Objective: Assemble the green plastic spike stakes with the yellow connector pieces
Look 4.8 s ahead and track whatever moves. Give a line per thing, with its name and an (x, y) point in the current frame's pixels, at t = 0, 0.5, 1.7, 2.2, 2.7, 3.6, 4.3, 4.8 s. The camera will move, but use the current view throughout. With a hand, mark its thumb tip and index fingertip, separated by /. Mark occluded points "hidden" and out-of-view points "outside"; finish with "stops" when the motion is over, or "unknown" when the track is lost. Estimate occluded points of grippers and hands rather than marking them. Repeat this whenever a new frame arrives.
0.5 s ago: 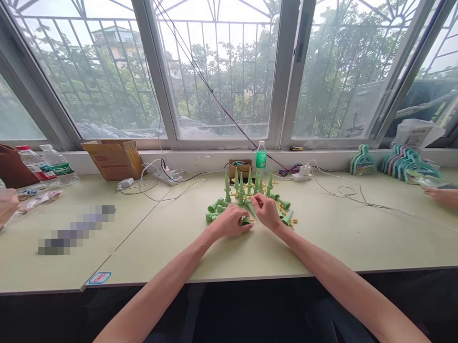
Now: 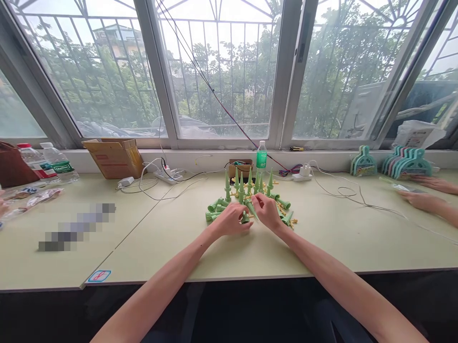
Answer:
green plastic spike stake: (245, 218) (243, 209) (243, 207) stops
left hand: (252, 224)/(248, 218) (250, 213)/(244, 206) (249, 212)/(249, 204) (248, 211)/(250, 202) stops

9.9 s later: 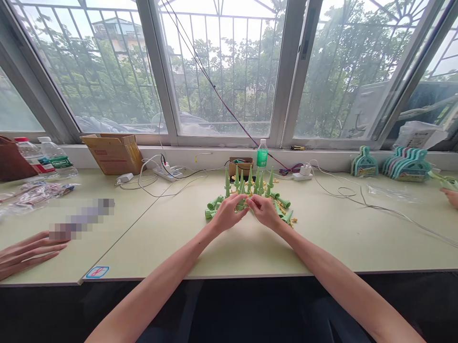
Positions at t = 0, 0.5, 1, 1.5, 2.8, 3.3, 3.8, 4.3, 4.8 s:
green plastic spike stake: (243, 204) (245, 209) (245, 213) (250, 209) (260, 196) stops
left hand: (248, 208)/(249, 200) (252, 216)/(255, 205) (253, 221)/(253, 214) (254, 221)/(259, 206) (234, 198)/(233, 194) (232, 198)/(233, 197) (232, 198)/(231, 199) (235, 196)/(233, 199) (232, 192)/(232, 190)
right hand: (248, 200)/(254, 209) (252, 196)/(252, 202) (250, 198)/(253, 206) (255, 195)/(257, 203) (247, 201)/(244, 212) (241, 210)/(241, 224) (242, 209)/(242, 222) (242, 209)/(244, 222) (246, 204)/(248, 216)

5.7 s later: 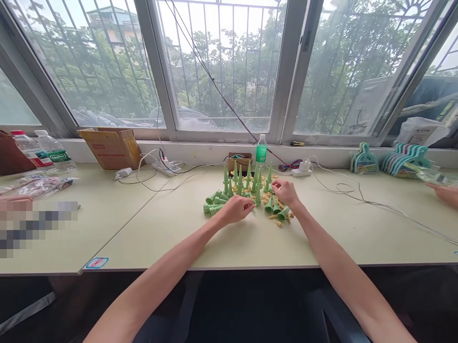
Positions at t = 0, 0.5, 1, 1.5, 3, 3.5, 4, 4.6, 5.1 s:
green plastic spike stake: (270, 206) (270, 206) (270, 206) (267, 209) (262, 207) (261, 202) (259, 200) (256, 199) (248, 195)
left hand: (255, 206)/(249, 214) (256, 208)/(251, 216) (266, 213)/(272, 204) (269, 215)/(273, 208) (260, 214)/(255, 216) (259, 210)/(254, 213) (259, 209)/(254, 212) (257, 206)/(252, 210) (252, 195)/(247, 195)
right hand: (273, 186)/(271, 188) (269, 191)/(268, 194) (271, 193)/(271, 197) (271, 193)/(271, 197) (275, 194)/(267, 191) (275, 194)/(267, 193) (270, 196)/(263, 194) (269, 196)/(262, 194) (270, 187)/(269, 191)

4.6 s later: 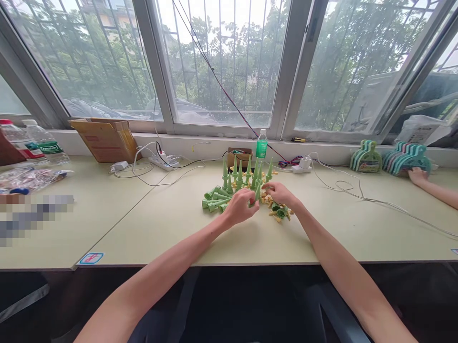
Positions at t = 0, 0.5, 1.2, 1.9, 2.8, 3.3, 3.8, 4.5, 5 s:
green plastic spike stake: (255, 195) (247, 191) (248, 197) (250, 199) (250, 204) (250, 204) stops
yellow connector piece: hidden hidden hidden (265, 201) (264, 200) (259, 196) (251, 196) stops
left hand: (257, 202)/(251, 206) (252, 191)/(246, 191) (251, 201)/(248, 199) (253, 202)/(250, 203) (253, 192)/(249, 203) (252, 192)/(249, 202) (250, 189)/(249, 200) stops
right hand: (268, 192)/(261, 190) (270, 183)/(269, 187) (268, 196)/(270, 201) (268, 204)/(270, 204) (269, 201)/(269, 203) (261, 194)/(264, 197) (253, 196)/(256, 199) (252, 195)/(255, 199) (250, 194)/(255, 200)

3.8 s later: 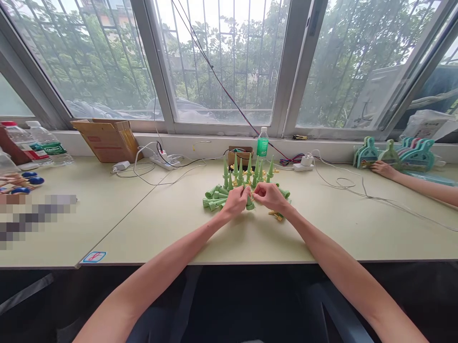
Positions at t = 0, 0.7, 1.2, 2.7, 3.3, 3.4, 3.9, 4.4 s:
green plastic spike stake: (249, 202) (248, 200) (248, 200) (247, 199) (248, 188) stops
left hand: (251, 188)/(249, 199) (248, 185)/(248, 197) (249, 188)/(246, 198) (247, 186)/(245, 196) (240, 179)/(247, 183) (240, 178)/(245, 182) (251, 186)/(250, 185) (253, 191)/(250, 186)
right hand: (253, 195)/(257, 198) (252, 194)/(256, 197) (251, 192)/(256, 198) (251, 192)/(259, 200) (256, 184)/(264, 194) (257, 182)/(265, 193) (256, 182)/(261, 192) (257, 182)/(265, 193)

